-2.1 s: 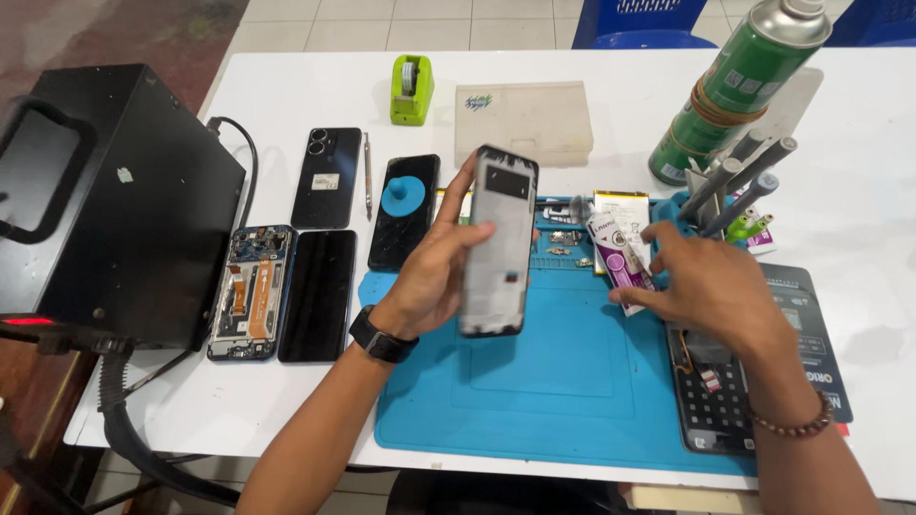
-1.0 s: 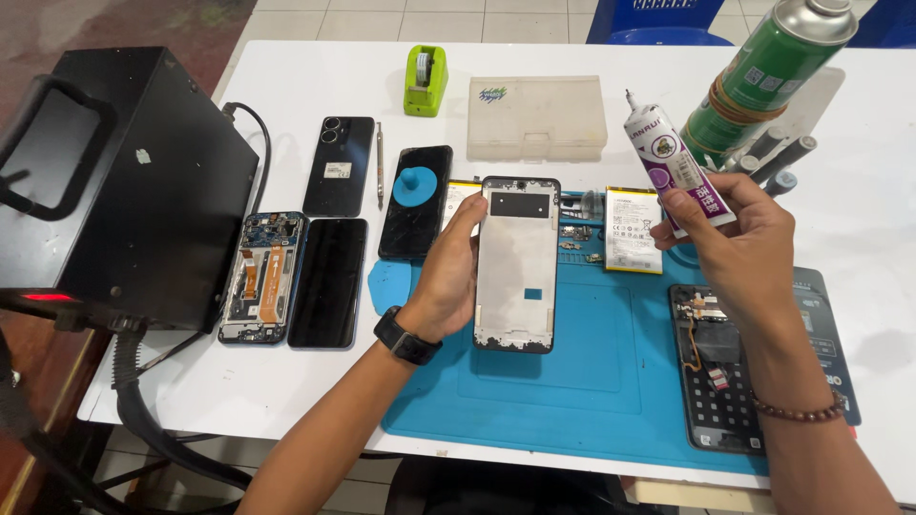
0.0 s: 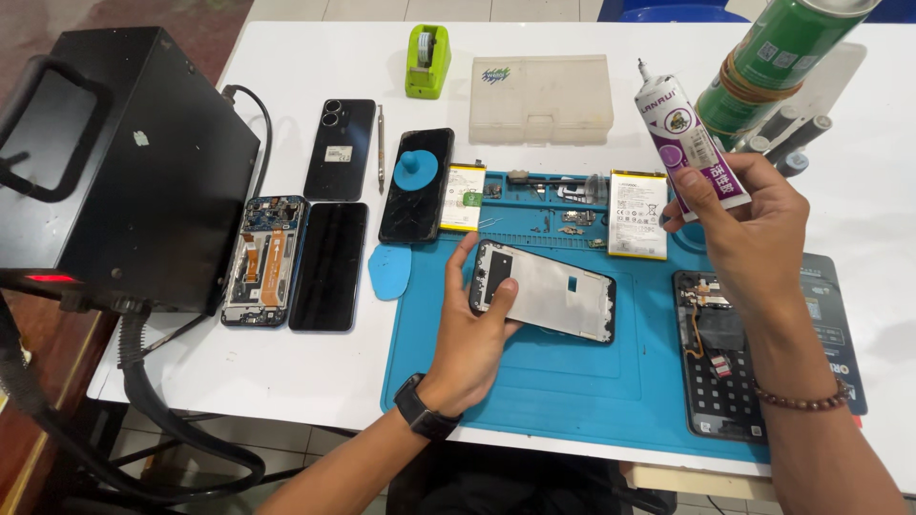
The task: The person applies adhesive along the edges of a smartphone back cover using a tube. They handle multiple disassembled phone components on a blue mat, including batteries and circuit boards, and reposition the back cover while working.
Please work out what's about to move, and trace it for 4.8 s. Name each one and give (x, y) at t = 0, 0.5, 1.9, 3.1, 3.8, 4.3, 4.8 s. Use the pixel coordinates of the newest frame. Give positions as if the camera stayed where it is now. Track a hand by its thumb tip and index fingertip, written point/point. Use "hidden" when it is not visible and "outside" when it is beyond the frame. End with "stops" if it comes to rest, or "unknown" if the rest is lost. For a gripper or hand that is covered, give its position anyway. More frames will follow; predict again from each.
phone cover frame with silver inner plate: (544, 292) (559, 305) (553, 310) stops
white and purple glue tube: (688, 143) (682, 146) (562, 268) stops
left hand: (514, 284)/(475, 240) (544, 351)/(481, 267) (472, 348)/(479, 272) stops
right hand: (685, 175)/(690, 168) (678, 175)/(683, 167) (577, 268)/(576, 267) (573, 266)/(578, 270) (573, 266)/(580, 269) (572, 263)/(579, 266) (571, 260)/(574, 261)

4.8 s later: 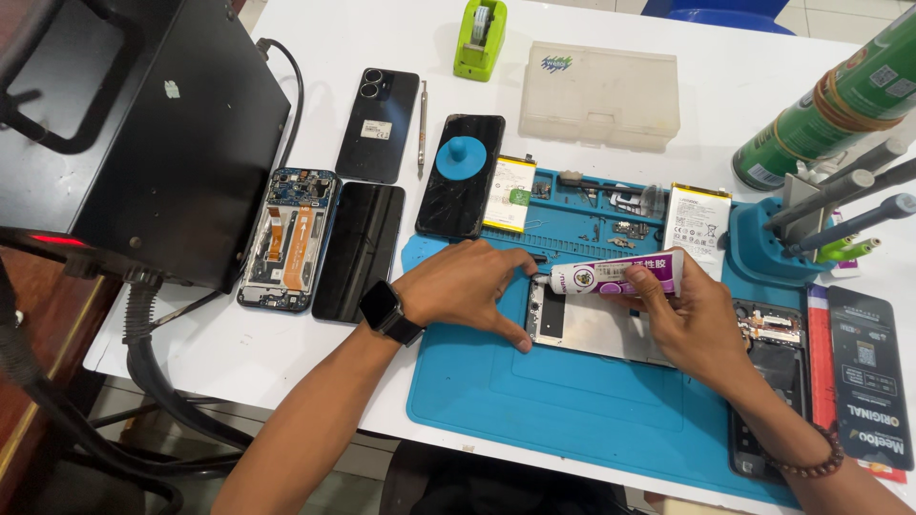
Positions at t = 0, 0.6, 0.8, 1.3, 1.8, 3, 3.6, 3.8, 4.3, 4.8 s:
small black glue cap: (540, 260) (540, 260) (540, 260) (533, 268) (530, 237) stops
left hand: (522, 357)/(524, 273) (524, 357)/(517, 272) (522, 360)/(511, 303) (512, 275)/(522, 267) (532, 251)/(526, 231) (501, 259)/(502, 239) (495, 272)/(495, 258) (535, 299)/(478, 300) (538, 340)/(477, 322) (537, 342)/(475, 326)

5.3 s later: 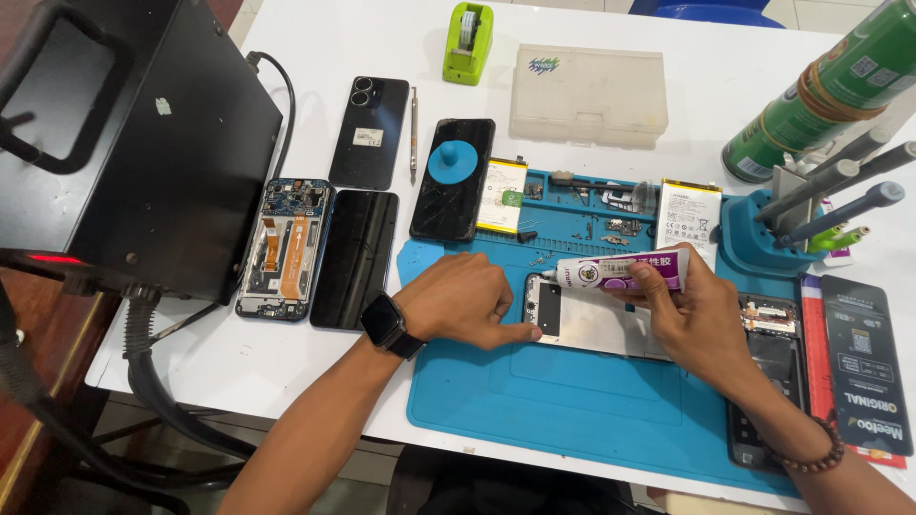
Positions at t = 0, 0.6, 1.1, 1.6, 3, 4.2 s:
white and purple glue tube: (620, 272) (623, 272) (629, 273) (632, 273) (641, 273) (648, 272)
right hand: (636, 271)/(638, 273) (640, 270)/(644, 274) (645, 271)/(650, 270) (649, 271)/(654, 270) (658, 270)/(666, 263) (664, 270)/(671, 262)

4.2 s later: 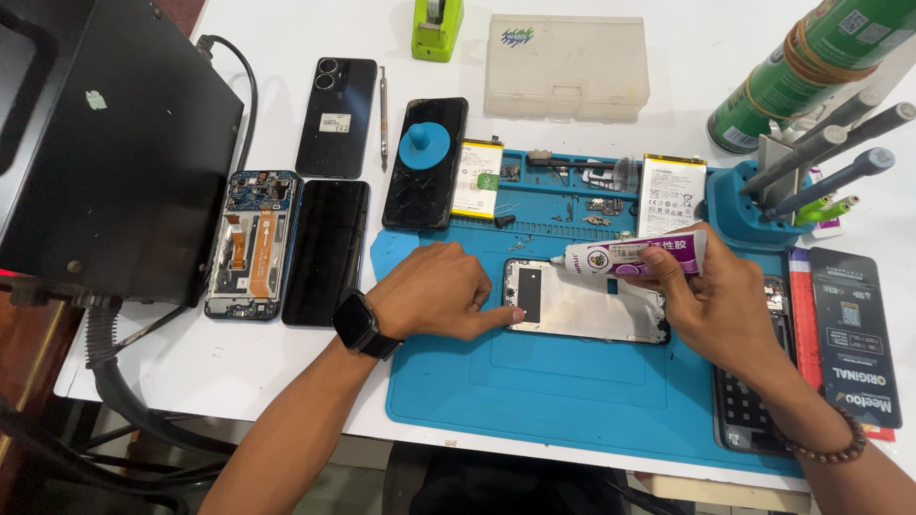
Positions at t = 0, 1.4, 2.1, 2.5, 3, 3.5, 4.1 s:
white and purple glue tube: (633, 256) (638, 257) (641, 254) (642, 254) (645, 254) stops
right hand: (649, 254)/(656, 245) (655, 255)/(667, 252) (658, 252)/(665, 247) (660, 254)/(667, 246) (662, 252)/(672, 252) (666, 250)/(680, 251) (669, 250)/(680, 253)

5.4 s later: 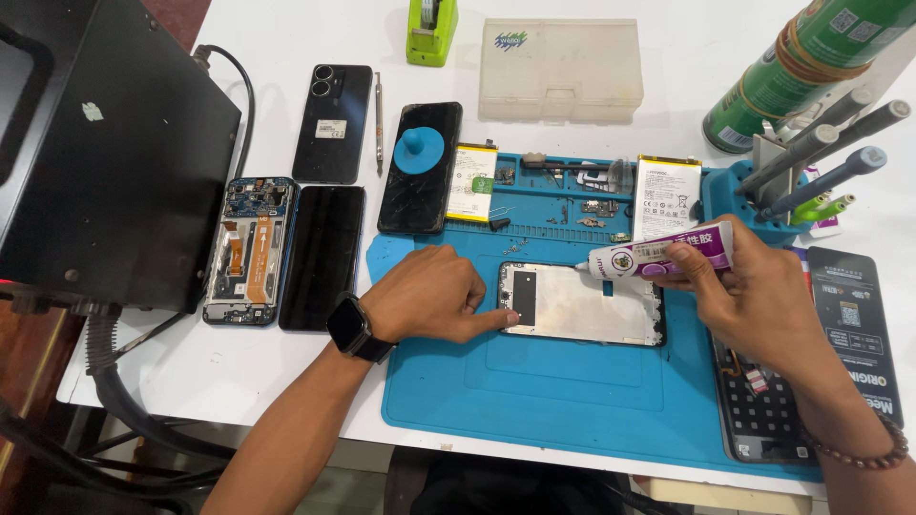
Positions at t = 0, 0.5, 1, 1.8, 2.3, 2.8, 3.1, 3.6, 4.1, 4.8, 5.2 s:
phone cover frame with silver inner plate: (581, 305) (581, 305) (581, 305) (581, 305) (581, 305) (581, 305) (581, 305) (581, 305) (581, 305) (589, 303) (588, 286)
white and purple glue tube: (658, 253) (662, 254) (666, 252) (670, 251) (733, 206) (758, 185) (798, 182) (776, 182) (766, 194) (689, 260) (730, 227)
left hand: (509, 325)/(441, 324) (509, 326)/(443, 323) (509, 326)/(443, 323) (508, 324)/(443, 321) (538, 312)/(492, 320) (741, 483)/(757, 462) (725, 454)/(724, 449) (532, 344)/(524, 320) (560, 245)/(543, 239) (561, 323)/(503, 299) (570, 293)/(508, 259)
right hand: (674, 250)/(686, 254) (678, 250)/(691, 253) (681, 249)/(694, 253) (687, 251)/(700, 252) (763, 198)/(747, 199) (807, 181)/(767, 179) (843, 175)/(798, 171) (841, 183)/(782, 185) (814, 206)/(766, 201) (733, 230)/(696, 249) (805, 222)/(777, 238)

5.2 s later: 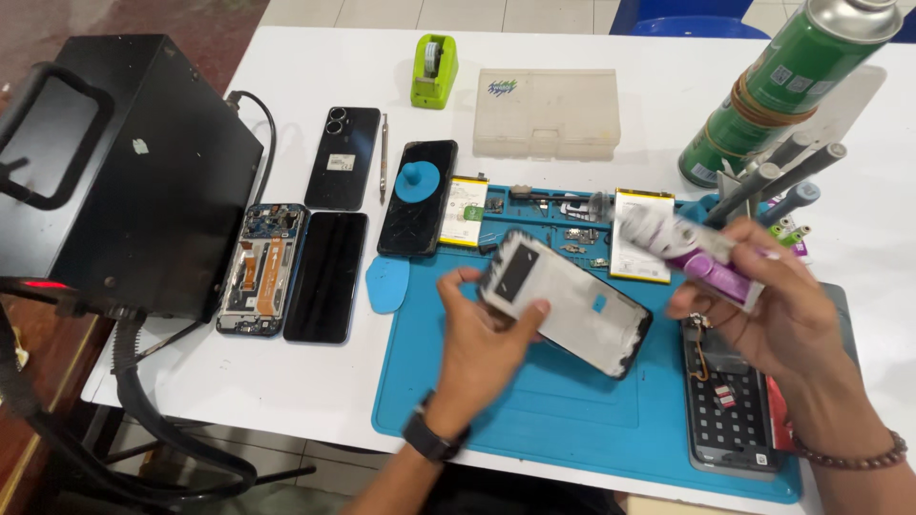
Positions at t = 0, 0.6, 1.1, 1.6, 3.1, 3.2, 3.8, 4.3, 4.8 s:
phone cover frame with silver inner plate: (565, 303) (527, 317) (521, 320) (538, 324) (546, 334) (546, 333) (557, 336) stops
white and purple glue tube: (687, 250) (728, 215) (713, 236) (716, 256) (682, 285) (690, 287) (766, 256) (609, 362) (646, 369)
left hand: (541, 305)/(490, 274) (550, 297)/(554, 272) (536, 308)/(542, 275) (554, 317)/(567, 285) (538, 293)/(533, 281) (531, 319)/(519, 285) (494, 404)/(499, 312) (479, 308)/(486, 296) (516, 319)/(532, 305)
right hand: (750, 246)/(728, 261) (782, 222)/(738, 215) (729, 238)/(718, 227) (738, 253)/(719, 244) (690, 281)/(696, 268) (698, 279)/(714, 267) (777, 274)/(801, 245) (604, 369)/(623, 348) (644, 374)/(664, 360)

